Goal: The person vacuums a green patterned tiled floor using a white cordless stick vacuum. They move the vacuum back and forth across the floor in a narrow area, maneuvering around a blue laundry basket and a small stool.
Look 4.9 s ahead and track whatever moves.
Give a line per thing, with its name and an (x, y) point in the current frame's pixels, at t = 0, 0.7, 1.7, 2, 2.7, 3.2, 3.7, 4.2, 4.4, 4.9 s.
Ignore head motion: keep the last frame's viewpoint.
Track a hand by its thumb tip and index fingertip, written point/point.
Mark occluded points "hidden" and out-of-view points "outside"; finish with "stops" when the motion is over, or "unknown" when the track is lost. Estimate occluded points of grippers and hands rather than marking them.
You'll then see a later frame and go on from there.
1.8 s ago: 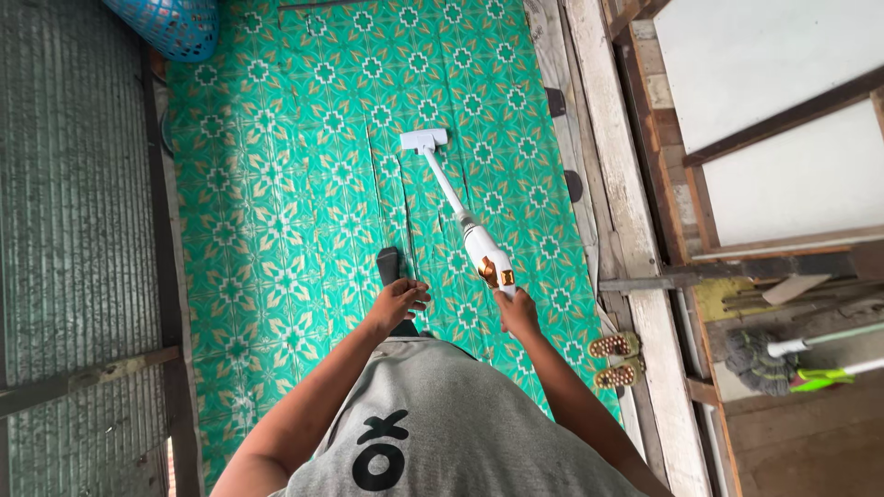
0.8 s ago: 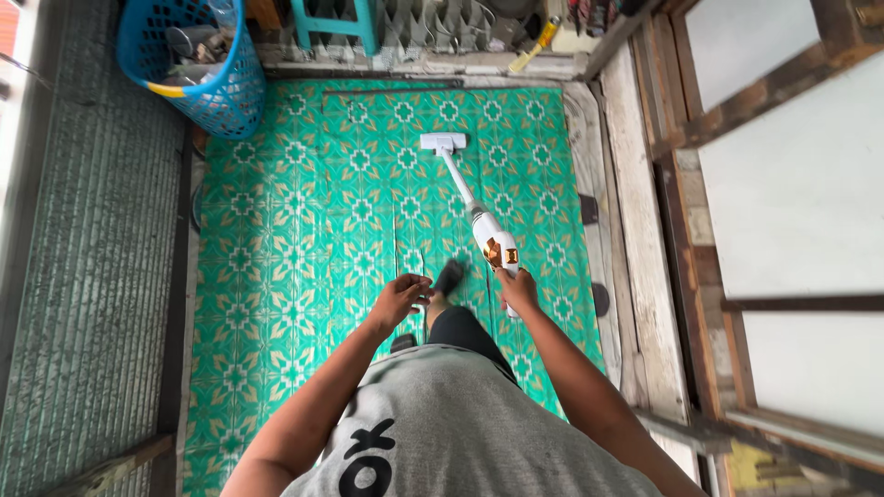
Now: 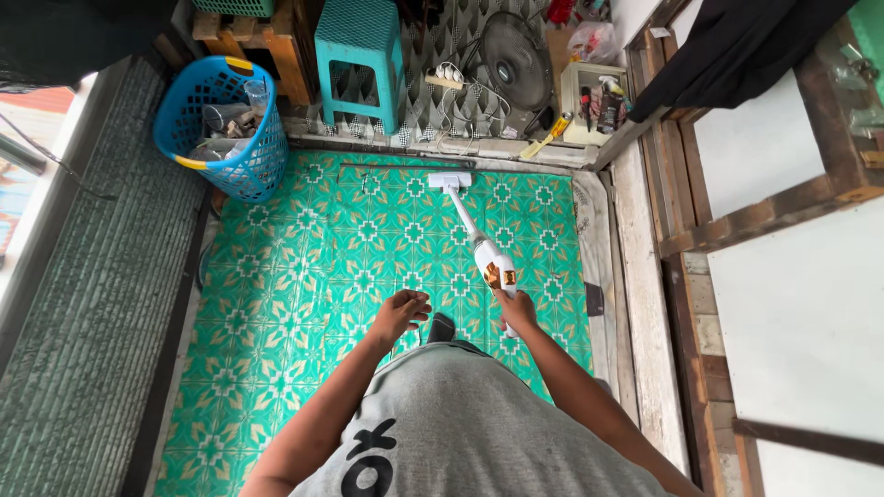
white cordless stick vacuum: (479, 242) (461, 416) outside outside (465, 402) (474, 276) (484, 245) (468, 364) (467, 413) outside
left hand: (420, 299)/(427, 299) (374, 455)/(382, 454) outside outside (388, 491)/(395, 489) (399, 372)/(405, 374) (411, 321)/(416, 322) (388, 442)/(396, 440) (390, 493)/(395, 491) outside
right hand: (496, 289)/(502, 303) (478, 493)/outside outside outside (477, 474)/(482, 489) (484, 330)/(492, 347) (499, 289)/(506, 304) (480, 435)/(489, 444) (477, 492)/outside outside

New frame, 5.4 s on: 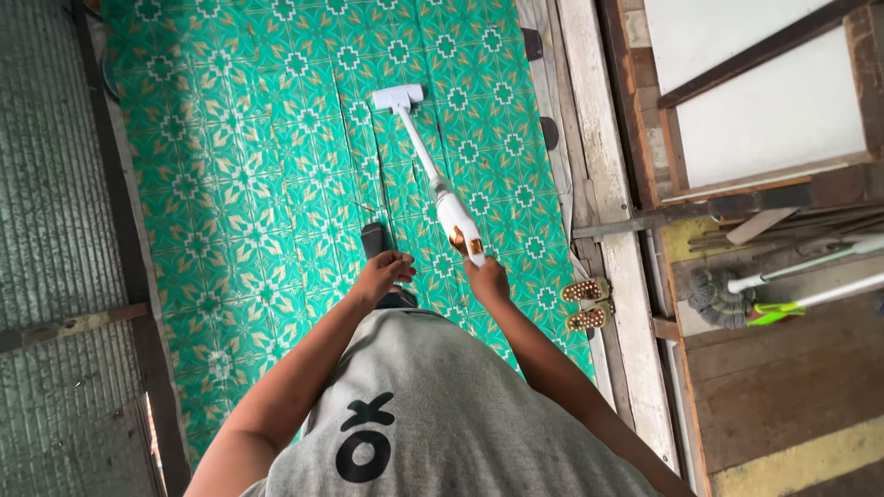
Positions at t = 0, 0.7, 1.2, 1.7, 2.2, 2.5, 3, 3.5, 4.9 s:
white cordless stick vacuum: (442, 191) (421, 54) outside outside outside outside (403, 12) (435, 128) (408, 9)
left hand: (405, 260)/(410, 261) (373, 136)/(380, 142) (361, 12)/(369, 24) outside outside outside (338, 51)/(348, 60) (404, 180)/(408, 188) (359, 68)/(367, 78)
right hand: (466, 257)/(479, 265) (442, 114)/(453, 132) (417, 6)/(428, 29) outside outside outside (429, 79)/(437, 85) (461, 196)/(470, 197) (435, 56)/(454, 67)

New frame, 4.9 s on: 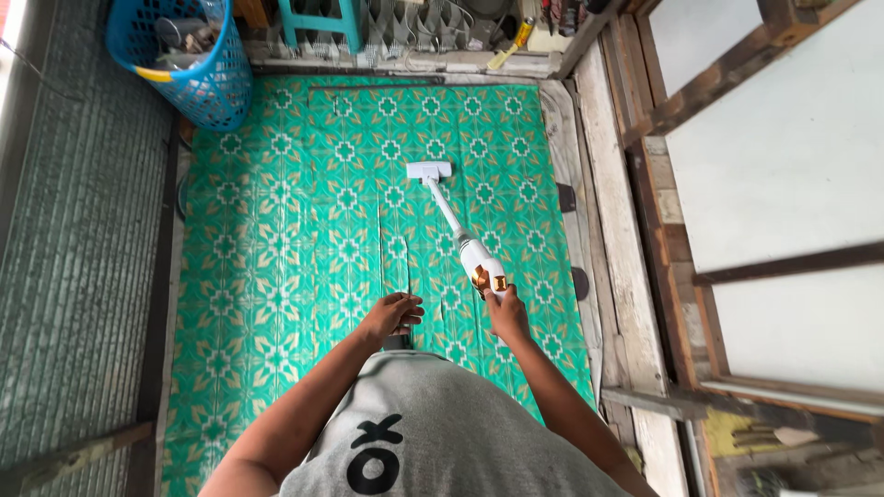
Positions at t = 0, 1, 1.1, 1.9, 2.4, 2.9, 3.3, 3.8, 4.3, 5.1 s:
white cordless stick vacuum: (466, 242) (452, 83) (454, 84) (458, 217) (478, 338) (486, 413) (478, 351) (461, 215) (451, 142) (459, 96)
left hand: (413, 299)/(419, 303) (396, 128)/(401, 136) (398, 130)/(405, 137) (375, 282)/(383, 283) (423, 401)/(428, 403) (441, 481)/(448, 480) (433, 440)/(441, 439) (408, 281)/(418, 287) (407, 192)/(416, 199) (404, 126)/(412, 134)
right hand: (486, 289)/(502, 294) (469, 113)/(485, 123) (472, 115)/(488, 124) (482, 261)/(499, 265) (501, 403)/(518, 405) (508, 492)/(525, 489) (497, 417)/(510, 420) (479, 259)/(494, 265) (467, 184)/(481, 194) (473, 128)/(487, 138)

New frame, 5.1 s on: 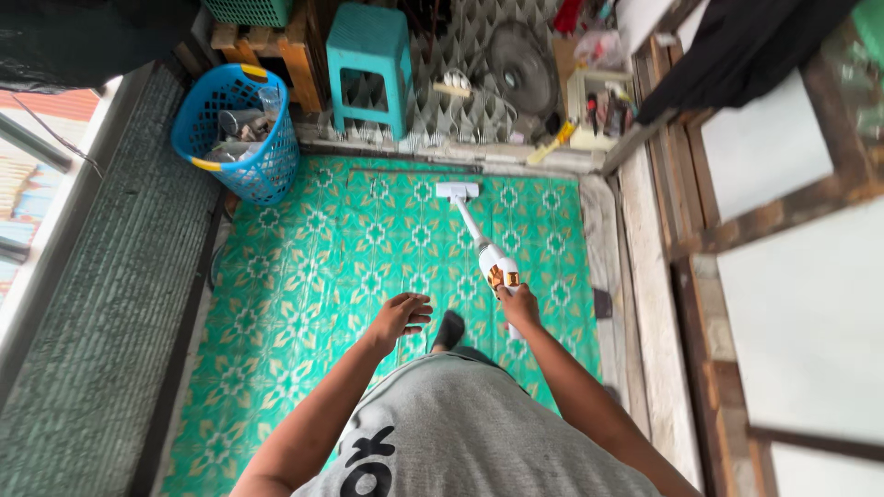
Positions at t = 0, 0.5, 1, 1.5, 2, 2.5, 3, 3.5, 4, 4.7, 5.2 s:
white cordless stick vacuum: (485, 247) (463, 384) outside outside (451, 483) (452, 364) (477, 243) (482, 223) (457, 342) outside outside
left hand: (419, 297)/(428, 300) (423, 483)/(424, 469) outside outside outside (473, 409)/(481, 390) (493, 277)/(501, 262) (503, 256)/(508, 241) (476, 381)/(487, 364) outside outside
right hand: (497, 285)/(512, 292) (475, 451)/(491, 455) outside outside outside (460, 442)/(473, 447) (482, 295)/(487, 299) (507, 268)/(497, 286) (482, 411)/(468, 435) outside outside

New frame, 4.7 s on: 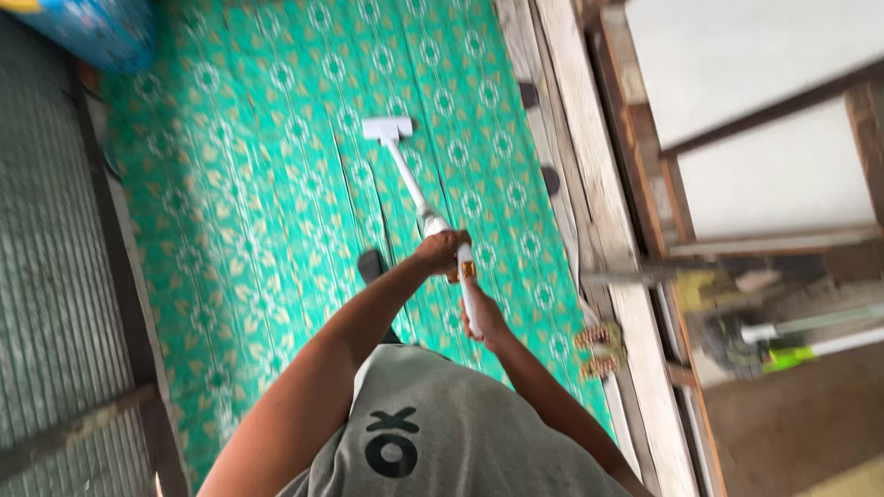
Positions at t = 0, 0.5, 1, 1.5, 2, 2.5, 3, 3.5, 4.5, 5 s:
white cordless stick vacuum: (430, 220) (447, 266) (427, 162) (401, 63) outside outside (416, 68) (419, 143) (436, 211) (412, 97)
left hand: (460, 262)/(467, 243) (476, 300)/(485, 286) (455, 200)/(464, 181) (441, 106)/(443, 81) outside outside (446, 81)/(447, 56) (453, 175)/(454, 154) (459, 249)/(467, 234) (417, 139)/(413, 118)
right hand: (473, 280)/(465, 308) (494, 325)/(486, 351) (469, 213)/(464, 244) (450, 101)/(442, 137) outside outside (450, 66)/(443, 95) (458, 185)/(452, 207) (475, 270)/(469, 289) (449, 147)/(444, 171)

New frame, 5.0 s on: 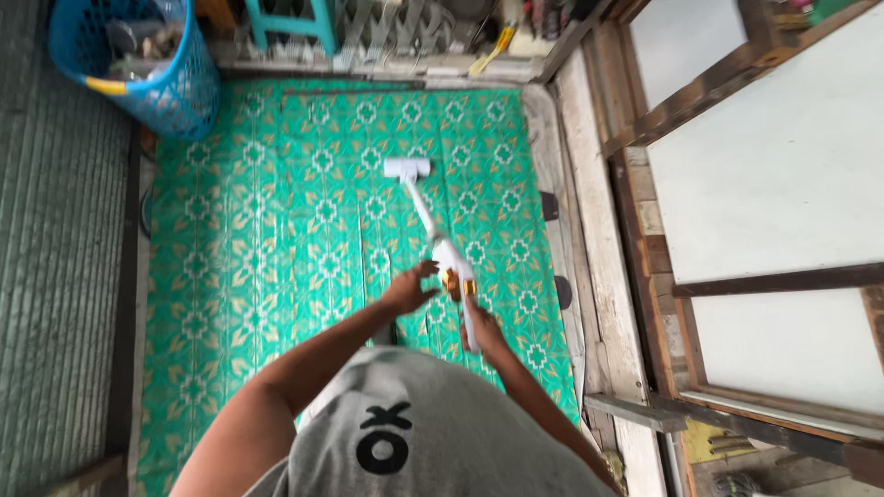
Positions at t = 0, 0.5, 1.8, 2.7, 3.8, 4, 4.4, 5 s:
white cordless stick vacuum: (441, 244) (426, 153) (452, 234) (488, 435) (435, 231) (428, 197) (429, 111) (441, 109)
left hand: (439, 287)/(439, 266) (373, 215)/(374, 210) (382, 275)/(386, 270) (469, 465)/(470, 455) (381, 273)/(384, 273) (377, 246)/(381, 246) (369, 153)/(375, 156) (380, 128)/(385, 134)
right hand: (470, 298)/(461, 317) (457, 195)/(450, 218) (479, 297)/(483, 300) outside (451, 289)/(460, 300) (444, 256)/(451, 263) (442, 158)/(449, 166) (464, 154)/(471, 161)

